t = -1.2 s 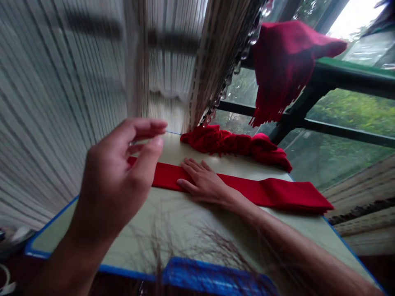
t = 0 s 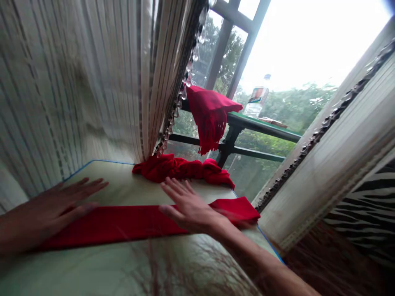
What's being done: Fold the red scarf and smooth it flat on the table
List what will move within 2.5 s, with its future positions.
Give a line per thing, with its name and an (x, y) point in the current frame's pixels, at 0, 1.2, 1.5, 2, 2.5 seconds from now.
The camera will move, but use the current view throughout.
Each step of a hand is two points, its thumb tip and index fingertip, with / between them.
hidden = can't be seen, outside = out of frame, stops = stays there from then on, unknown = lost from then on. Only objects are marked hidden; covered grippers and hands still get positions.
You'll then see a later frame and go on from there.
folded red scarf: (154, 220) (169, 218) (170, 218) stops
right hand: (159, 209)/(160, 184) (231, 208)/(230, 183) (237, 198)/(234, 184) (249, 191)/(242, 186) (241, 195)/(234, 187)

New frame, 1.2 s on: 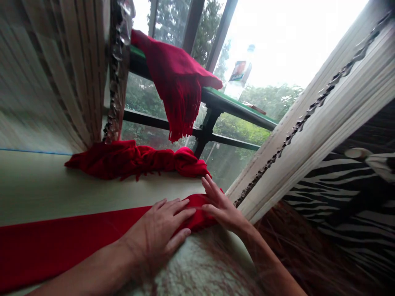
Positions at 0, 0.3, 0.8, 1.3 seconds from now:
right hand: (202, 206)/(203, 176) (209, 194)/(207, 178) (222, 185)/(215, 179) (213, 191)/(205, 182)

